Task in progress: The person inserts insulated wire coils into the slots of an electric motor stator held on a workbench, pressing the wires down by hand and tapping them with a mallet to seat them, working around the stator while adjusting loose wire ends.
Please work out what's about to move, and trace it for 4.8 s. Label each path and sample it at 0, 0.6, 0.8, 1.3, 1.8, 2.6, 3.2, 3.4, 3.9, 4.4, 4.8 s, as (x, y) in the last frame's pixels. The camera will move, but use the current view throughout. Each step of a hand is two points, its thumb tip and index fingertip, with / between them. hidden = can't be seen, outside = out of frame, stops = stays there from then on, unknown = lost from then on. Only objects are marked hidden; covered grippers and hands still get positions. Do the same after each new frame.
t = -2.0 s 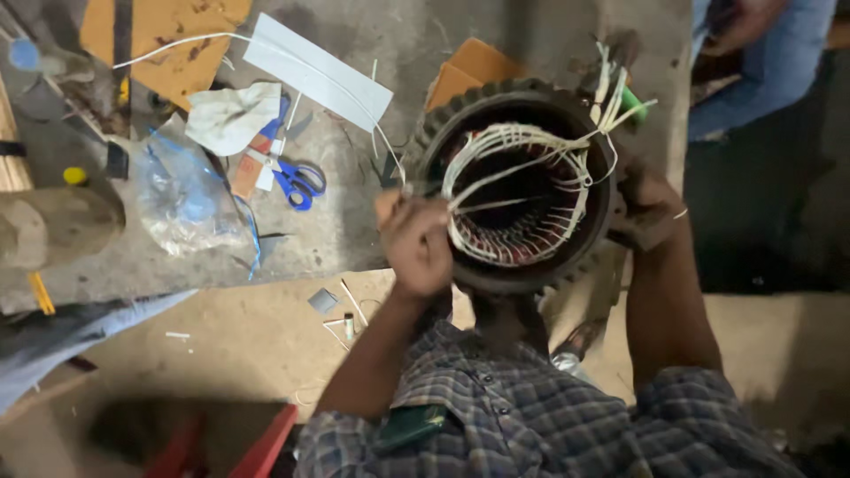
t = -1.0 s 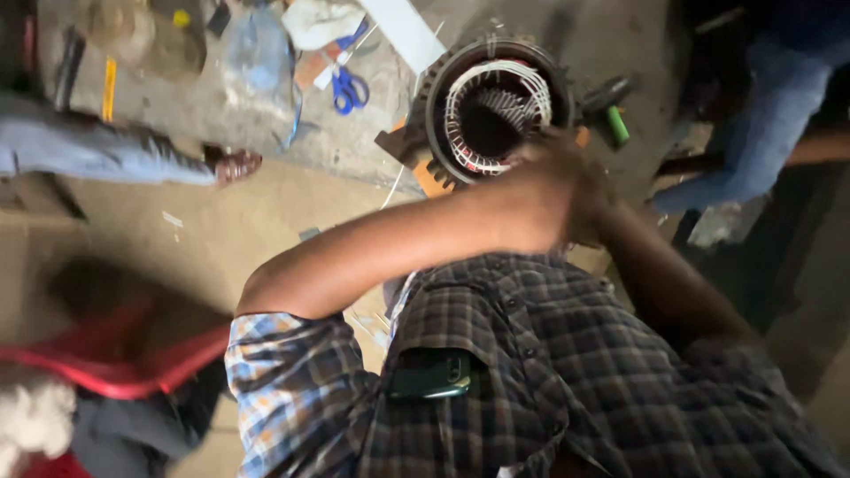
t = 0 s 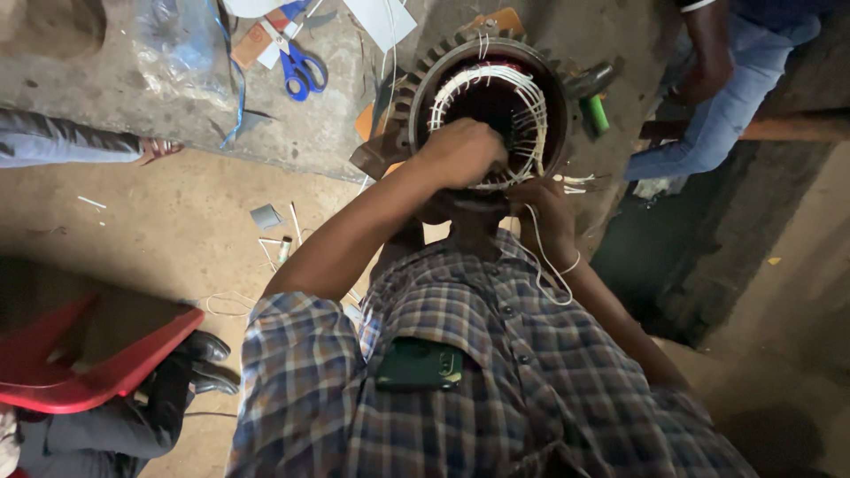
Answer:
white lacing string: (539, 259) (528, 246) (526, 241) (498, 147) (478, 114) (575, 191) (526, 199) (527, 200) (544, 194) (557, 218) (524, 217)
left hand: (480, 166)/(491, 167) (496, 181)/(511, 161) (493, 159)/(507, 142) (503, 96)/(505, 77) (506, 59)/(504, 39) (569, 163)/(581, 157) (526, 193)/(522, 192) (523, 194)/(530, 195) (556, 179)/(560, 175) (549, 208)/(553, 209) (485, 157)/(501, 154)
right hand: (516, 200)/(513, 191) (507, 200)/(506, 198) (505, 194)/(504, 194) (516, 197)/(510, 199) (509, 219)/(505, 193) (586, 212)/(558, 209) (519, 183)/(508, 166) (514, 181)/(500, 159) (509, 183)/(497, 154) (509, 189)/(504, 164) (520, 195)/(515, 188)

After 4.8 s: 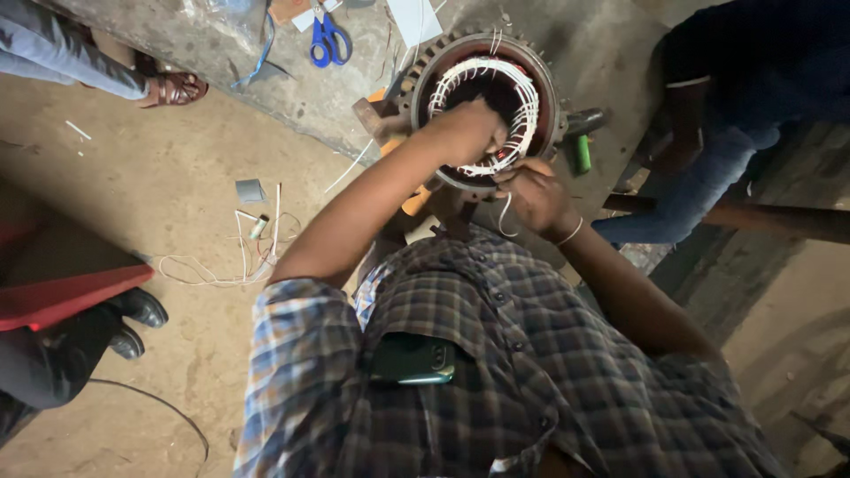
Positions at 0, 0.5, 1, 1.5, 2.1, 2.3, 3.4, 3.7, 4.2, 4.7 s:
finned motor stator with windings: (483, 113) (484, 113) (484, 109) (485, 108) (484, 113) (482, 112) (483, 115) (482, 114) (489, 115) (491, 129)
white lacing string: (505, 212) (510, 196) (510, 195) (506, 188) (505, 198) (506, 197) (505, 196) (503, 197) (490, 135) (491, 147)
left hand: (479, 148)/(495, 149) (482, 152)/(494, 154) (487, 158)/(495, 148) (485, 170)/(492, 166) (484, 134)/(490, 128) (477, 151)/(485, 151) (473, 143)/(491, 136) (512, 137)/(508, 119) (501, 124)/(508, 82) (495, 137)/(500, 119)
right hand: (505, 191)/(502, 183) (510, 189)/(501, 182) (508, 189)/(502, 182) (502, 197)/(500, 194) (500, 186)/(502, 188) (501, 188)/(506, 191) (510, 187)/(506, 187) (502, 200)/(499, 195) (501, 213)/(502, 200) (489, 217)/(477, 200)

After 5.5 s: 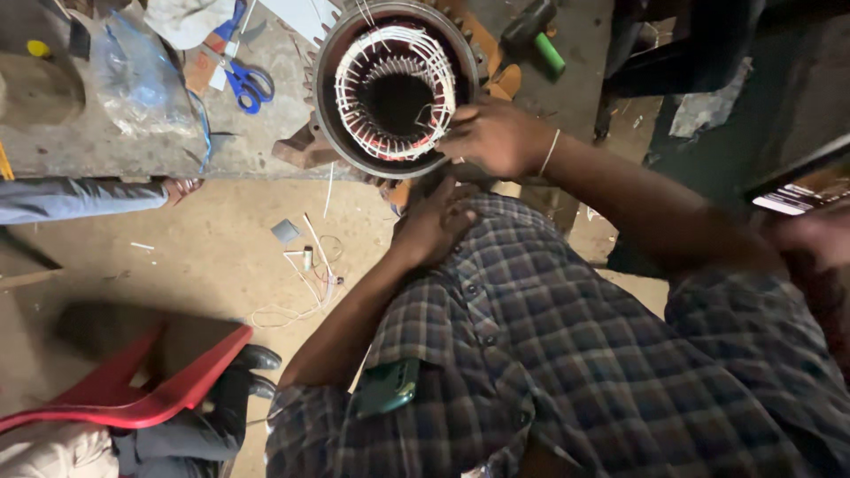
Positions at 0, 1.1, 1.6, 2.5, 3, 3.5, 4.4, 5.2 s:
white lacing string: (456, 159) (454, 155) (476, 156) (504, 173) (492, 179) (480, 151) (398, 77) (483, 93)
left hand: (473, 215)/(462, 171) (493, 196)/(448, 155) (513, 196)/(467, 156) (522, 217)/(529, 196) (411, 121)/(424, 106) (423, 112)/(422, 96) (363, 13)/outside (444, 123)/(453, 108)
right hand: (464, 166)/(443, 149) (471, 159)/(450, 143) (487, 160)/(470, 153) (470, 155)/(458, 146) (464, 151)/(461, 144) (437, 168)/(450, 143) (463, 174)/(460, 152) (536, 68)/(532, 79)

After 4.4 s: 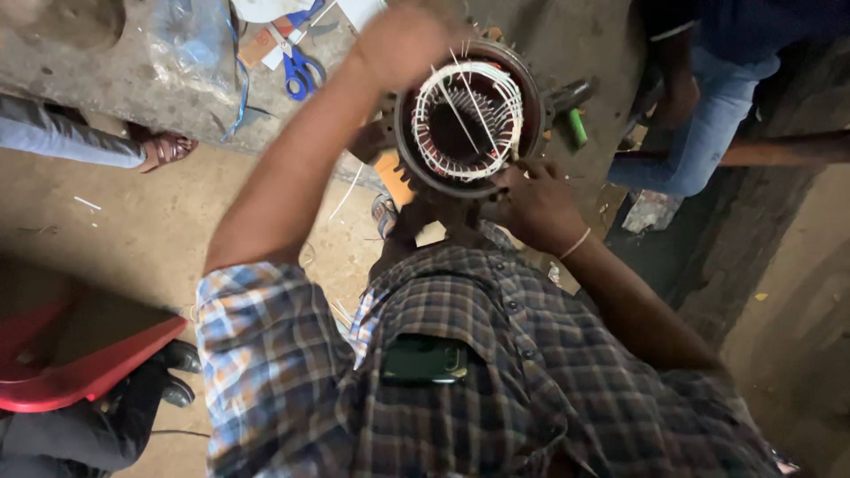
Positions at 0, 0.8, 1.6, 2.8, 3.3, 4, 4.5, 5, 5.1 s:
white lacing string: (474, 113) (549, 144) (514, 89) (521, 84) (517, 80) (542, 199) (551, 196) stops
mallet with green handle: (572, 110) (572, 110) (581, 99) (599, 238) (607, 139) (488, 128) (503, 81) (495, 127) (488, 130)
left hand: (466, 56)/(484, 49) (509, 159)/(516, 149) (481, 149)/(462, 137) (484, 128)/(469, 118) (470, 129)/(462, 123) (544, 237)/(552, 215) (554, 229)/(567, 212) (563, 233)/(569, 221) (568, 232)/(564, 232)
right hand: (499, 206)/(502, 187) (600, 137)/(592, 144) (566, 117)/(587, 101) (539, 212)/(536, 180) (569, 188)/(579, 167) (499, 140)/(514, 114) (502, 133)/(522, 119) (508, 154)/(533, 147) (503, 159)/(529, 149)

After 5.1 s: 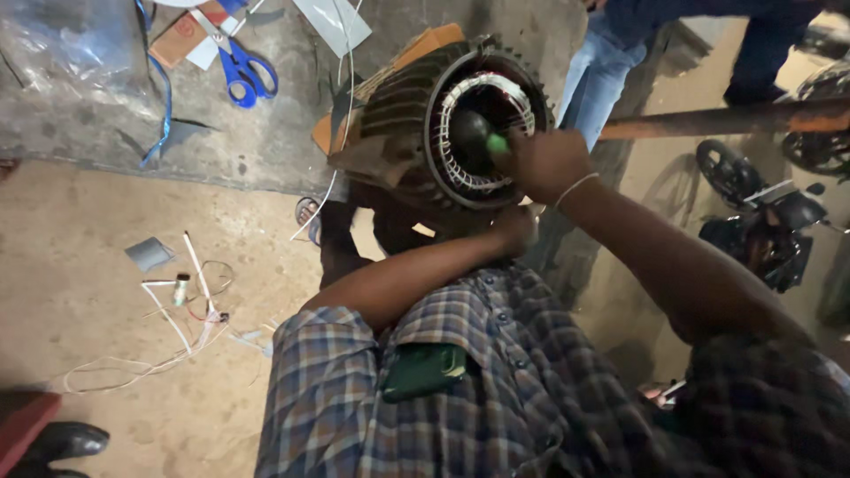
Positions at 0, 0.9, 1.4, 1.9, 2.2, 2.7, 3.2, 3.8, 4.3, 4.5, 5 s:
finned motor stator with windings: (458, 133) (460, 132) (458, 133) (478, 132) (493, 125) stops
white lacing string: (531, 192) (537, 197) (531, 201) (519, 186) (505, 184) (506, 178) (502, 174) (509, 174) (507, 174) (501, 174) (520, 176)
mallet with green handle: (481, 135) (571, 56) (512, 122) (577, 171) (605, 168) (635, 58) (604, 34) (504, 41) (637, 15) (533, 102) (529, 85)
left hand: (544, 218)/(537, 218) (540, 223)/(545, 201) (528, 240)/(526, 231) (528, 224)/(530, 202) (509, 212)/(516, 195) (504, 209)/(513, 188) (492, 215)/(508, 185) (505, 206)/(519, 186) (498, 207)/(516, 188) (493, 208)/(506, 188) (499, 181)/(490, 180)
right hand: (501, 163)/(521, 151) (566, 110)/(595, 82) (526, 154)/(545, 147) (549, 188)/(549, 174) (574, 176)/(567, 149) (640, 104)/(634, 74) (620, 73)/(582, 56) (556, 109)/(542, 95) (619, 77)/(632, 56) (561, 136)/(563, 108) (531, 104)/(540, 97)

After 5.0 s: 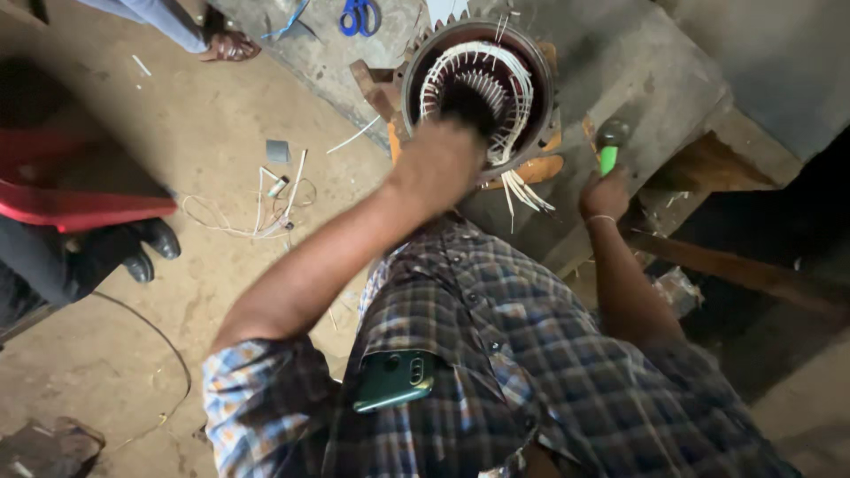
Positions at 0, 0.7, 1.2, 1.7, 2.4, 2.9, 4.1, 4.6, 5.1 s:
white lacing string: (509, 191) (503, 179) (519, 245) (511, 197) (507, 197) (497, 189) (488, 123) (486, 91) (502, 101)
mallet with green handle: (610, 143) (568, 156) (568, 156) (568, 156) (568, 156) (568, 156) (568, 156) (568, 156) hidden
left hand: (466, 166)/(464, 167) (503, 175)/(523, 172) (480, 139)/(494, 139) (476, 147)/(485, 147) (492, 149)/(502, 141) (482, 125)/(505, 108) (496, 88)/(519, 55) (515, 31)/(504, 11) (589, 42)/(631, 34)
right hand: (595, 157)/(614, 159) (476, 147)/(473, 130) (496, 177)/(497, 173) (495, 145)/(492, 150) (501, 166)/(499, 166) (490, 174)/(486, 172) (488, 197)/(488, 172) (493, 194)/(484, 168) (487, 150)/(499, 119)

